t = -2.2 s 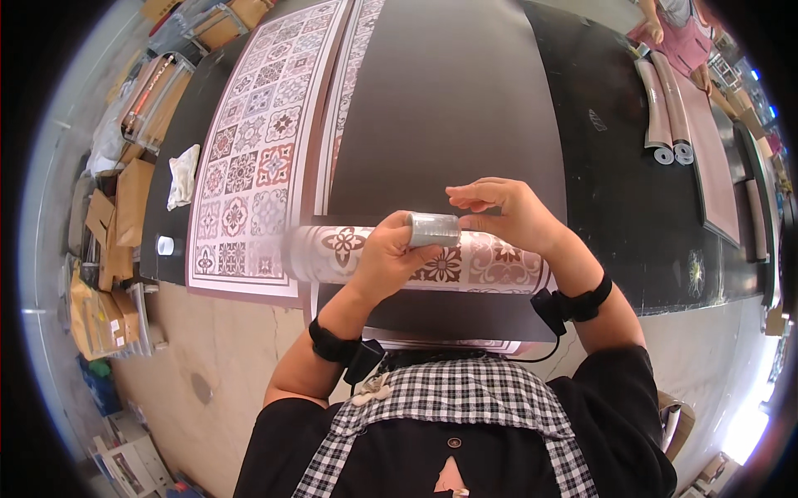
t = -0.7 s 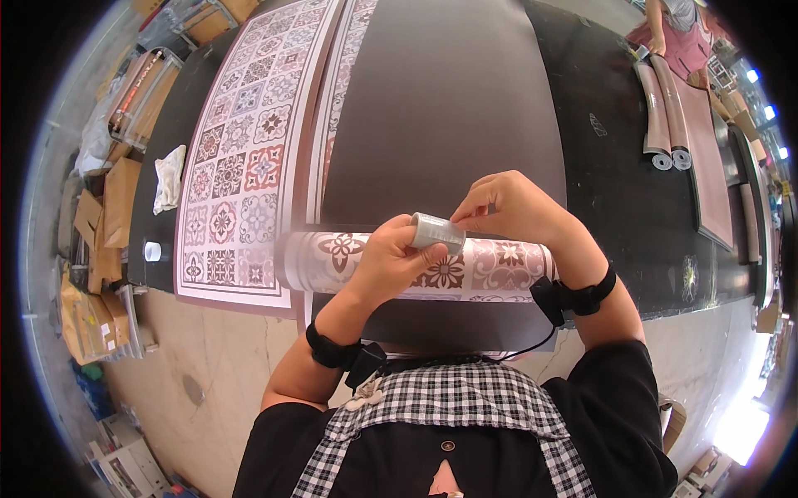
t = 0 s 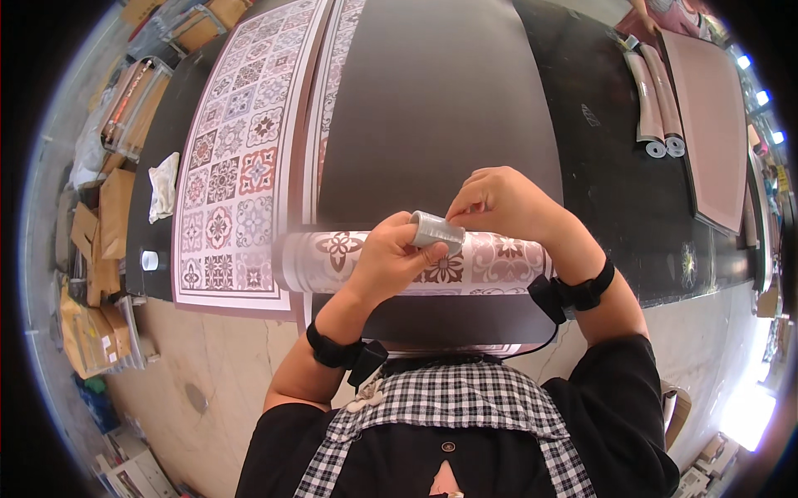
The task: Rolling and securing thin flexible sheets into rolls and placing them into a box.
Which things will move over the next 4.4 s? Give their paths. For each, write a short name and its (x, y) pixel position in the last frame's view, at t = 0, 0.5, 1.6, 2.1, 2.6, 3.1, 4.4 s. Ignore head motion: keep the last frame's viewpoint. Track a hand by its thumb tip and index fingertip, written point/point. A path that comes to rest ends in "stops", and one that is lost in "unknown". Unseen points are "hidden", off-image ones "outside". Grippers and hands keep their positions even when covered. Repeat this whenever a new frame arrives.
tile-patterned mat with dark backing: (415, 263) (413, 263) (421, 201) (422, 134) (439, 203) (422, 270) (502, 156)
small roll of clear wrapping film: (438, 232) (441, 233) (424, 241) (425, 169) (441, 247) (429, 319) (495, 381)
left hand: (445, 250)/(443, 236) (442, 256)/(446, 238) (429, 234)/(428, 243) (426, 159)/(430, 168) (446, 247)/(443, 248) (431, 321)/(431, 311) (483, 364)/(492, 354)
right hand: (460, 224)/(459, 218) (447, 182)/(451, 196) (473, 220)/(465, 146) (467, 158)/(457, 106) (507, 206)/(518, 144) (466, 324)/(470, 257) (503, 186)/(533, 135)

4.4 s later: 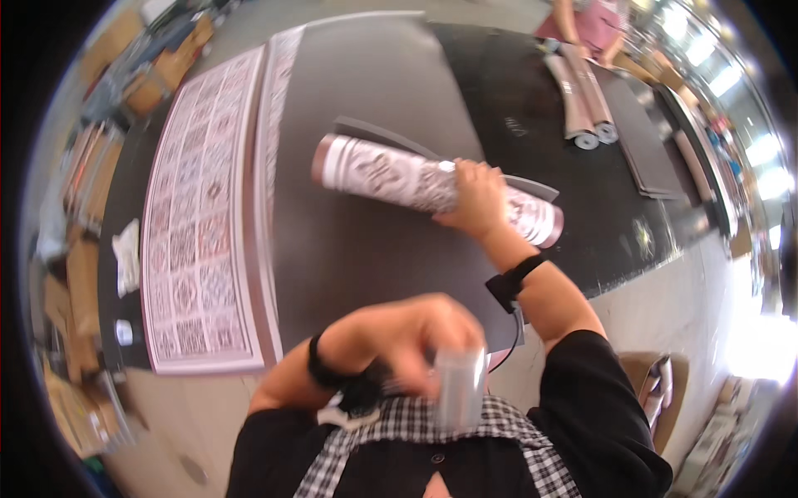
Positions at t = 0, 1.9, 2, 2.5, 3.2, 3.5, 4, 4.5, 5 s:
small roll of clear wrapping film: (459, 388) (212, 289) stops
tile-patterned mat with dark backing: (374, 134) (366, 194) (366, 194) (369, 181) (376, 177) (392, 199) (385, 216) stops
left hand: (447, 377)/(454, 367) (297, 363)/(289, 364) (303, 372)/(297, 374) (280, 269)/(271, 273) (255, 367)/(247, 361) (303, 398)/(289, 389) (302, 388)/(290, 379) (301, 388)/(290, 379) (298, 393)/(288, 386)
right hand: (440, 214)/(458, 160) (497, 307)/(512, 284) (497, 307)/(510, 283) (488, 250)/(489, 244) (481, 272)/(500, 249) (506, 310)/(524, 290) (510, 337)/(526, 317) (523, 351)/(534, 333) (525, 347)/(532, 332)

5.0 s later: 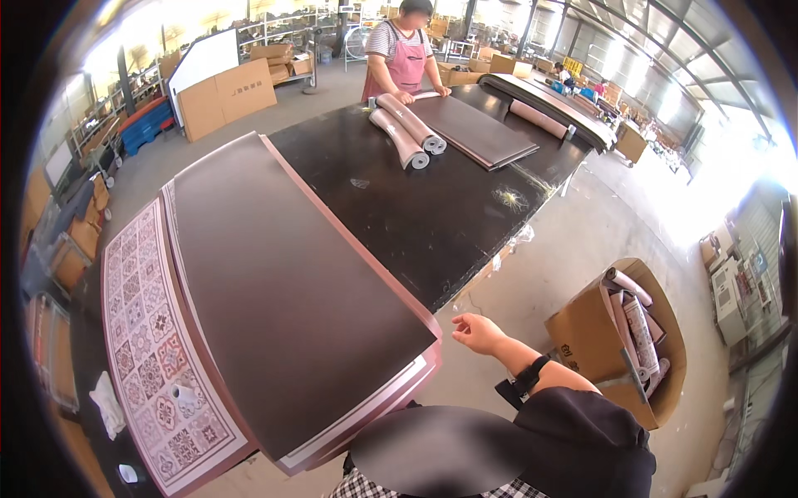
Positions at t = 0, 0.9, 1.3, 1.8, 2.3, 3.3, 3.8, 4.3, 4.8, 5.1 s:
tile-patterned mat with dark backing: (287, 284) (287, 284) (278, 298) (285, 298) (283, 292) (305, 271) (281, 283) (283, 296) stops
left hand: (301, 477)/(290, 476) outside (333, 446)/(310, 416) (324, 423)/(316, 397) (297, 386)/(278, 364) (293, 414)/(290, 406) (269, 403)/(258, 404) (327, 391)/(320, 365) (336, 379)/(335, 363) (358, 345)/(354, 332)
right hand: (453, 333)/(454, 320) (405, 364)/(393, 330) (387, 395)/(357, 371) (382, 380)/(351, 356) (303, 383)/(289, 350) (314, 404)/(316, 393) (302, 388)/(313, 386) (345, 379)/(338, 368) (358, 349)/(362, 338) (360, 348)/(370, 341)

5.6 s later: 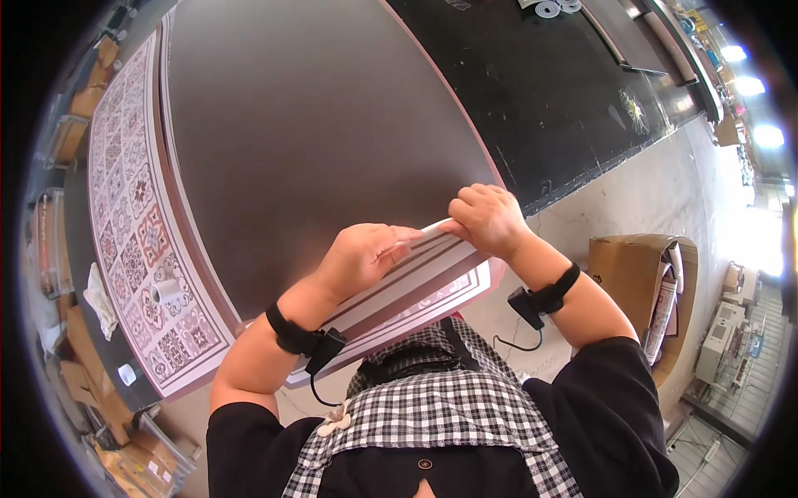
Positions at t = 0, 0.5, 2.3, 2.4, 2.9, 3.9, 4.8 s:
tile-patterned mat with dark backing: (318, 137) (317, 146) (331, 188) (331, 194) (308, 146) (383, 296) (304, 150)
left hand: (409, 246)/(417, 230) (395, 247)/(412, 236) (263, 228)/(249, 234) (272, 236)/(254, 236) (263, 175)/(242, 165) (383, 318)/(353, 288) (307, 177)/(279, 149)
right hand: (444, 220)/(464, 219) (444, 214)/(451, 181) (370, 171)/(387, 153) (377, 179)/(393, 159) (338, 147)/(354, 108) (417, 293)/(428, 248) (319, 158)/(304, 117)

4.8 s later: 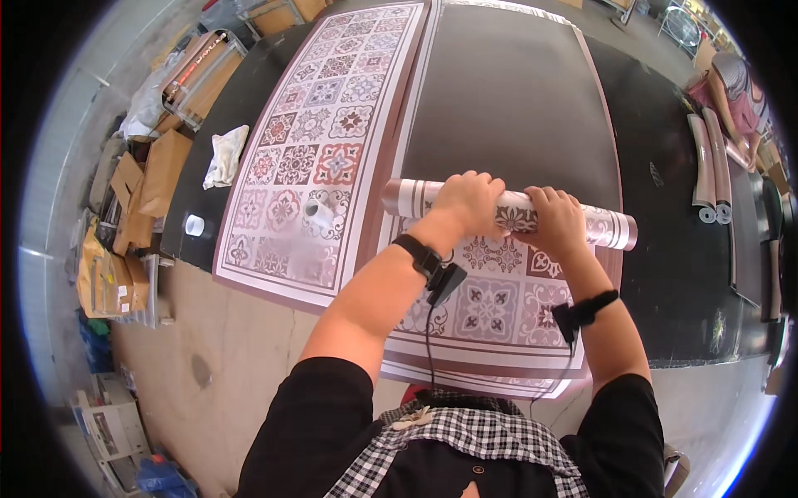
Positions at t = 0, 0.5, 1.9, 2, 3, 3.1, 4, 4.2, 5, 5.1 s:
tile-patterned mat with dark backing: (511, 213) (485, 302) (491, 330) (483, 355) (499, 272) (488, 323) (495, 280) (505, 245) (489, 316) (487, 316)
left hand: (498, 233)/(494, 196) (386, 288)/(374, 254) (458, 341)/(474, 301) (453, 366)/(473, 327) (470, 293)/(486, 248) (448, 344)/(456, 300) (472, 311)/(478, 274) (482, 266)/(490, 213) (327, 260)/(365, 240) (324, 262)/(368, 242)
right hand: (517, 227)/(529, 191) (580, 311)/(597, 284) (512, 340)/(523, 311) (499, 378)/(509, 340) (518, 298)/(527, 253) (513, 348)/(524, 308) (616, 256)/(625, 248) (557, 254)/(575, 220) (607, 336)/(622, 294) (617, 328)/(625, 290)

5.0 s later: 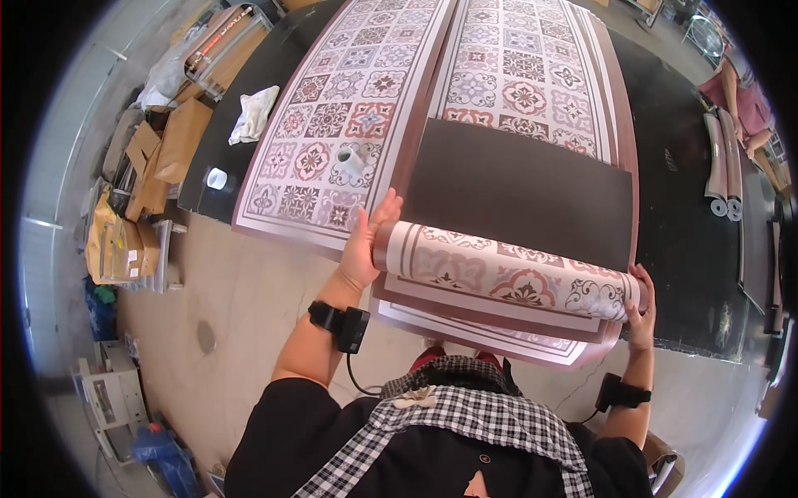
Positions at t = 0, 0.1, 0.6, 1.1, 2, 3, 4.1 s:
small roll of clear wrapping film: (352, 161) (352, 161) (352, 161) (352, 161) (466, 182) (539, 225) (539, 195)
tile-patterned mat with dark backing: (511, 270) (509, 270) (506, 305) (528, 207) (519, 252) (520, 253) (520, 175)
left hand: (356, 205)/(392, 193) (353, 207)/(395, 195) (394, 253)/(393, 252) (497, 224)/(514, 167) (455, 188)/(459, 194) (533, 245)/(534, 227) (541, 205)/(538, 207)
right hand: (623, 302)/(636, 265) (632, 296)/(639, 263) (619, 312)/(624, 302) (549, 235)/(555, 179) (540, 282)/(545, 227) (544, 194)/(547, 194) (569, 186)/(576, 137)

